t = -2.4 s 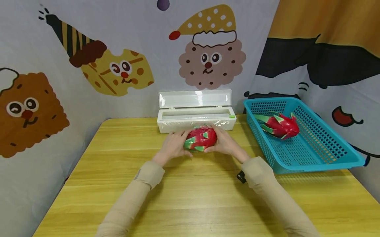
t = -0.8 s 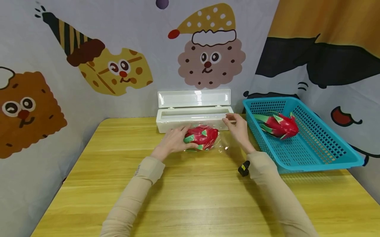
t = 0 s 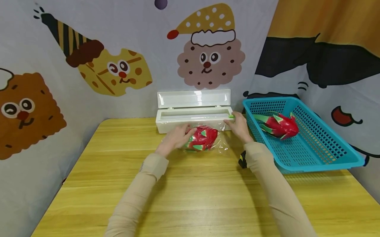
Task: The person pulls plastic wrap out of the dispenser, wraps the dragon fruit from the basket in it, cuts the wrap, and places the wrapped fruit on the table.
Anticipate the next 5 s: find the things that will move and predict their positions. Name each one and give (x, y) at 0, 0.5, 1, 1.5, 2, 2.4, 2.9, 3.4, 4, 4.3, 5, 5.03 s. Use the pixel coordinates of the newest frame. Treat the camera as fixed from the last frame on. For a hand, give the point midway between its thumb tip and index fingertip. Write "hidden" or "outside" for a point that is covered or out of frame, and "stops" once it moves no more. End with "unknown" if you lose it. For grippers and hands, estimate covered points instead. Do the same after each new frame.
green slide cutter: (231, 117) (231, 117) (231, 117) hidden hidden hidden hidden hidden (168, 119) (162, 119) stops
left hand: (195, 126) (205, 116) (227, 117) (233, 119) (233, 119) (233, 119) (227, 118) (201, 118) (172, 121) (169, 121) (172, 121) (172, 121)

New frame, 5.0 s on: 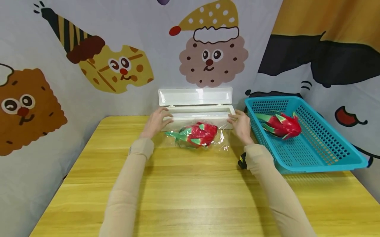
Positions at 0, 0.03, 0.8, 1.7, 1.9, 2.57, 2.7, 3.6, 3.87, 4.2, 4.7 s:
left hand: (173, 119) (173, 120) (179, 131) (183, 135) (184, 135) (186, 134) (191, 133) (198, 137) stops
right hand: (231, 116) (230, 117) (221, 130) (220, 131) (220, 131) (221, 136) (220, 134) (220, 128) (221, 131) (223, 132) (210, 128)

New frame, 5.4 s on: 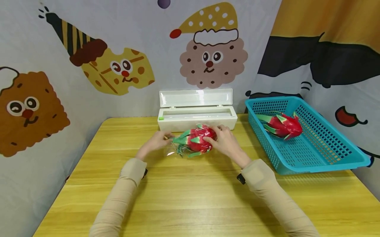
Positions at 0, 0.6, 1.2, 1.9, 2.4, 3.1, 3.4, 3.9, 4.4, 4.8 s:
left hand: (175, 139) (177, 137) (174, 146) (181, 143) (186, 140) (183, 138) (187, 139) (188, 141) (191, 144) (202, 141)

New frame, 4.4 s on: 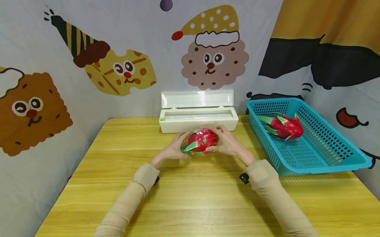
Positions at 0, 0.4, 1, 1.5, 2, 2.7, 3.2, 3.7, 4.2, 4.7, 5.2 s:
red dragon fruit with green tips: (200, 141) (202, 141) (204, 141) (203, 141) (190, 141) (163, 140) (147, 140) (131, 140) (130, 141) (129, 140) (126, 143)
clear plastic wrap sheet: (200, 141) (202, 141) (205, 141) (204, 141) (192, 141) (165, 140) (148, 140) (132, 139) (132, 140) (131, 140) (125, 144)
left hand: (193, 144) (203, 142) (215, 144) (213, 145) (201, 144) (173, 142) (156, 141) (139, 140) (139, 138) (137, 135) (150, 130)
right hand: (207, 138) (212, 136) (257, 126) stops

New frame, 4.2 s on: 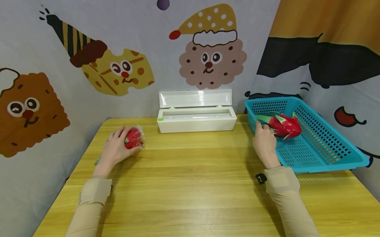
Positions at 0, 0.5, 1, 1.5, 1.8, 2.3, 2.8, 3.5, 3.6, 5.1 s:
red dragon fruit with green tips: (128, 141) (127, 141) (119, 144) stops
clear plastic wrap sheet: (129, 140) (129, 140) (119, 145) stops
left hand: (137, 138) (135, 135) (147, 129) (168, 117) (171, 117) (170, 116) (169, 113) (168, 113) (168, 113) (166, 103)
right hand: (260, 126) (260, 127) (258, 125) (230, 111) (226, 112) (225, 112) (225, 112) (226, 111) (226, 111) (227, 100)

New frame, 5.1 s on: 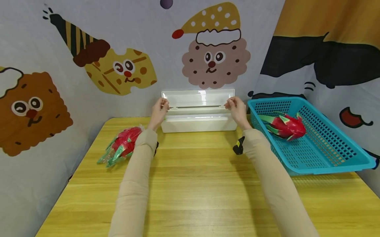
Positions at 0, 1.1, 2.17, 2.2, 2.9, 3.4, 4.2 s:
clear plastic wrap sheet: (198, 111) (199, 106) (199, 102) (199, 102) (199, 99) (199, 97) (200, 94)
left hand: (169, 102) (167, 94) (166, 85) (166, 85) (164, 80) (163, 76) (161, 72)
right hand: (230, 100) (234, 92) (238, 84) (238, 83) (240, 78) (241, 75) (244, 70)

